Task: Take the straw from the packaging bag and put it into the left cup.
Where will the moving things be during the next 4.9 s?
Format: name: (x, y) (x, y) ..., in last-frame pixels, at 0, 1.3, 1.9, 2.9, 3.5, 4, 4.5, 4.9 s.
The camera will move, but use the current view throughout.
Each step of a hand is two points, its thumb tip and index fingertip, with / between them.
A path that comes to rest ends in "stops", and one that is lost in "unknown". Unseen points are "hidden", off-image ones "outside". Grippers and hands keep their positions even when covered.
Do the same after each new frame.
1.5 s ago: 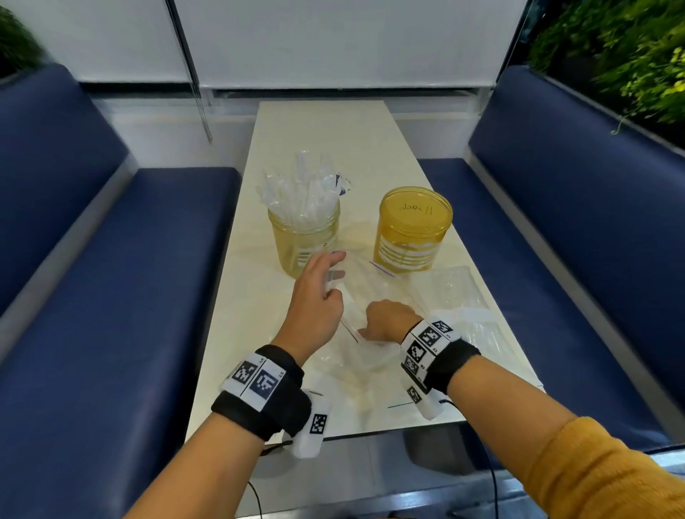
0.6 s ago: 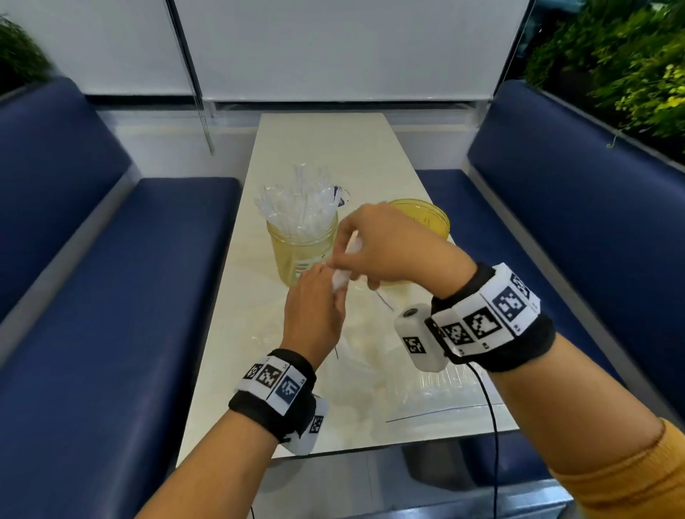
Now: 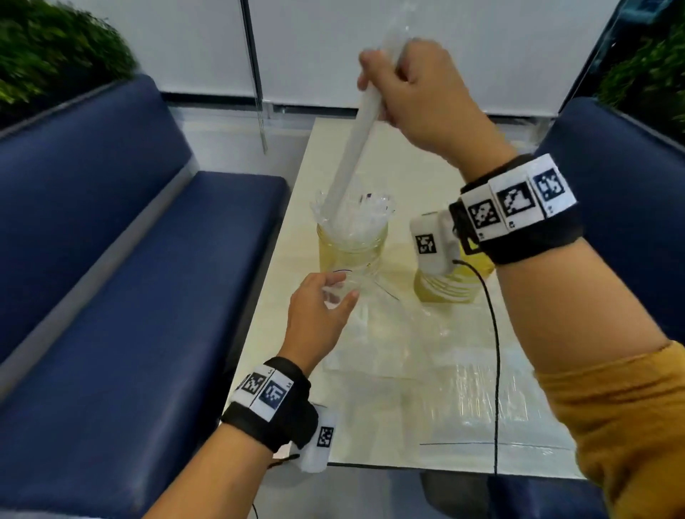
clear plastic zip bag: (375, 332) (386, 325) (405, 334) (397, 350) (366, 341) (374, 334) (383, 332) (397, 358)
bunch of clear wrapped straws: hidden hidden hidden (377, 265) (379, 85) (354, 203) hidden hidden
left hand: (356, 289)/(347, 274) (342, 296)/(351, 271) (380, 311)/(390, 273) (377, 280)/(380, 288) (352, 303)/(345, 288) (350, 293)/(345, 276) (345, 297)/(349, 274) (369, 305)/(382, 274)
right hand: (366, 50)/(362, 94) (337, 183)/(340, 163) (401, 357)/(419, 339) (365, 255)/(380, 253) (378, 31)/(376, 65) (338, 202)/(355, 184) (343, 203)/(341, 177) (392, 308)/(395, 298)

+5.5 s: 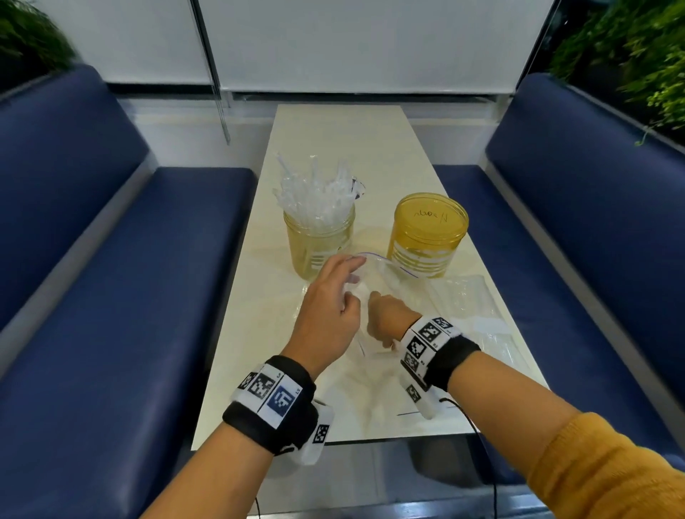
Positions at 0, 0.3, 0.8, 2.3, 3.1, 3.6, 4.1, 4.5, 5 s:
clear plastic zip bag: (369, 321) (376, 334) (355, 338) (359, 327) (359, 326) (352, 328) (351, 327) (351, 330) (354, 332)
bunch of clear wrapped straws: hidden hidden (354, 268) (327, 137) (316, 169) hidden hidden hidden hidden
left hand: (347, 296)/(367, 259) (356, 309)/(358, 266) (343, 284)/(335, 285) (337, 302)/(340, 291) (345, 294)/(351, 287) (342, 295)/(350, 291) stops
right hand: (377, 326)/(376, 307) (390, 296)/(384, 294) (362, 271)/(354, 223) (309, 141)/(319, 160) (289, 139)/(307, 73) (282, 154)/(292, 140) (298, 225)/(304, 184) (297, 216)/(305, 168) (301, 181)/(301, 175)

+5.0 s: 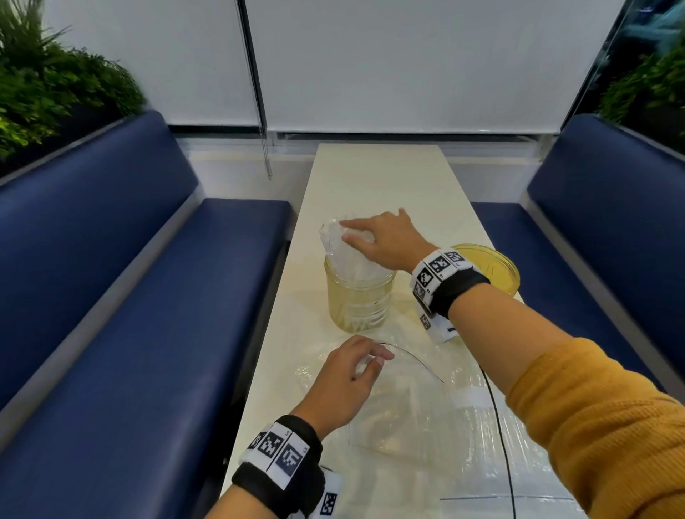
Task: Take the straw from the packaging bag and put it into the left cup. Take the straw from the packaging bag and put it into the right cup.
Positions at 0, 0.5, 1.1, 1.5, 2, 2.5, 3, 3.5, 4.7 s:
clear plastic zip bag: (396, 405) (391, 406) (394, 414) (395, 425) (413, 454) (397, 440) (476, 481) stops
clear plastic zip bag of wide straws: (495, 433) (495, 433) (495, 433) (495, 433) (495, 433) (495, 433) (573, 404) (471, 387) (424, 377)
left hand: (380, 355)/(392, 358) (378, 356)/(391, 356) (376, 368)/(391, 364) (361, 372)/(365, 359) (416, 467)/(384, 448) (393, 476)/(376, 456) (458, 423)/(449, 418) (409, 315)/(412, 308) (389, 290)/(384, 294)
right hand: (345, 234)/(344, 225) (367, 213)/(367, 210) (321, 243)/(317, 226) (413, 259)/(416, 262) (497, 506)/(491, 465) (502, 475)/(508, 474) (542, 323)/(545, 326) (426, 309)/(431, 313) (418, 333)/(416, 341)

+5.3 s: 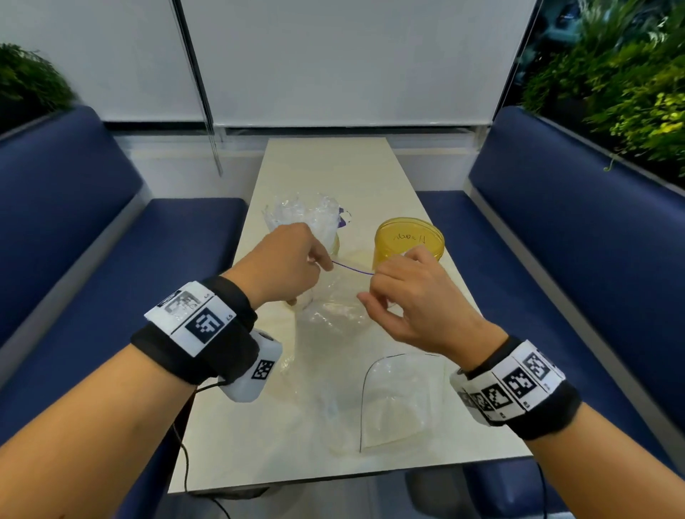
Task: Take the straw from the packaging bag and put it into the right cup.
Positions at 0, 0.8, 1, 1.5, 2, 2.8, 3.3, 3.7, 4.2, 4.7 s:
clear plastic zip bag of wide straws: (342, 321) (361, 323) (363, 327) (366, 340) (360, 339) (358, 346) (354, 349) (362, 341) (371, 329) (372, 328)
bunch of wide wrapped straws: hidden hidden hidden hidden hidden (324, 259) (327, 253) (360, 204) (430, 144) (410, 225)
left hand: (308, 261)/(331, 263) (306, 290)/(319, 254) (324, 301)/(337, 247) (339, 300)/(339, 251) (339, 301)/(334, 256) (356, 268)/(340, 239) (345, 280)/(334, 259) (361, 284)/(330, 262) (349, 284)/(329, 263) (351, 285)/(335, 260)
right hand: (361, 287)/(385, 303) (448, 284)/(442, 284) (425, 277)/(420, 269) (349, 266)/(357, 261) (340, 281)/(346, 264) (298, 240)/(316, 226) (301, 248)/(308, 245) (347, 140)/(351, 140) (429, 84)/(435, 82) (393, 197)/(413, 195)

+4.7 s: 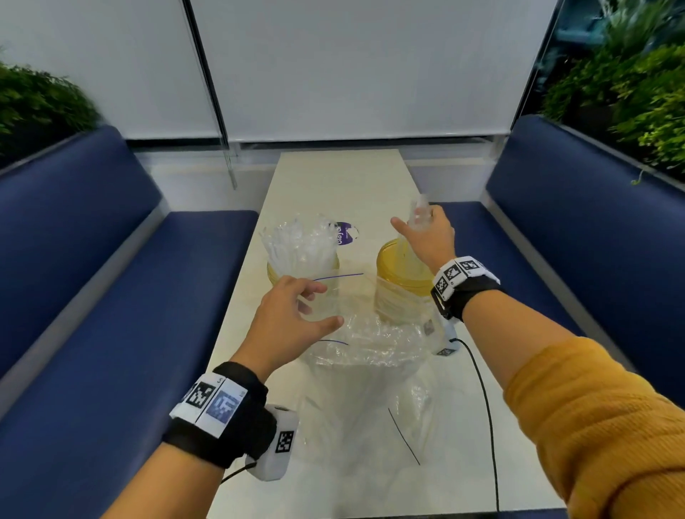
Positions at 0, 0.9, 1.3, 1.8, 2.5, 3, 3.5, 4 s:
clear plastic zip bag of wide straws: (364, 364) (359, 387) (359, 386) (359, 387) (349, 389) (353, 378) (354, 361) (363, 360)
bunch of wide wrapped straws: (412, 248) (388, 261) stops
bunch of wide wrapped straws: hidden hidden hidden (328, 303) (319, 299) (333, 284) (440, 154) (418, 241)
left hand: (344, 317)/(329, 289) (330, 326)/(335, 290) (350, 332)/(333, 294) (356, 311)/(343, 299) (327, 319)/(333, 300) (349, 327)/(326, 302) (329, 323)/(320, 285) (336, 315)/(331, 283)
right hand: (394, 219)/(416, 216) (336, 345)/(351, 321) (359, 334)/(356, 325) (310, 296)/(316, 260) (300, 306)/(320, 290) (317, 256)/(332, 252) (476, 77)/(488, 101) (417, 210)/(427, 210)

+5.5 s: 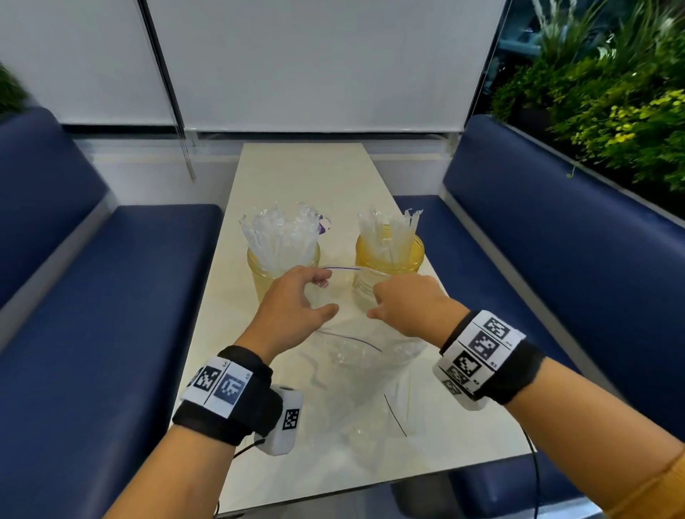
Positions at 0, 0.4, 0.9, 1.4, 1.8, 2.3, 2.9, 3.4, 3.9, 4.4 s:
clear plastic zip bag of wide straws: (359, 355) (354, 362) (352, 360) (353, 353) (356, 345) (351, 344) (352, 345) (349, 350) (348, 363) (340, 365)
bunch of wide wrapped straws: hidden hidden (319, 271) (339, 222) (407, 168) (384, 232) hidden hidden hidden hidden
bunch of wide wrapped straws: hidden hidden hidden hidden hidden hidden hidden hidden (331, 299) (302, 270)
left hand: (336, 305)/(330, 269) (376, 329)/(354, 276) (333, 284)/(334, 274) (347, 305)/(323, 287) (332, 300)/(322, 273) (322, 299)/(314, 273) (320, 297)/(317, 271) (319, 313)/(325, 274) (355, 322)/(331, 274) (318, 277)/(326, 268)
right hand: (366, 309)/(385, 303) (353, 270)/(360, 272) (287, 289)/(322, 274) (327, 186)/(360, 212) (406, 123)/(420, 149) (375, 223)/(397, 201) (365, 209)/(374, 223) (365, 322)/(387, 315) (350, 281)/(356, 277) (269, 296)/(305, 270)

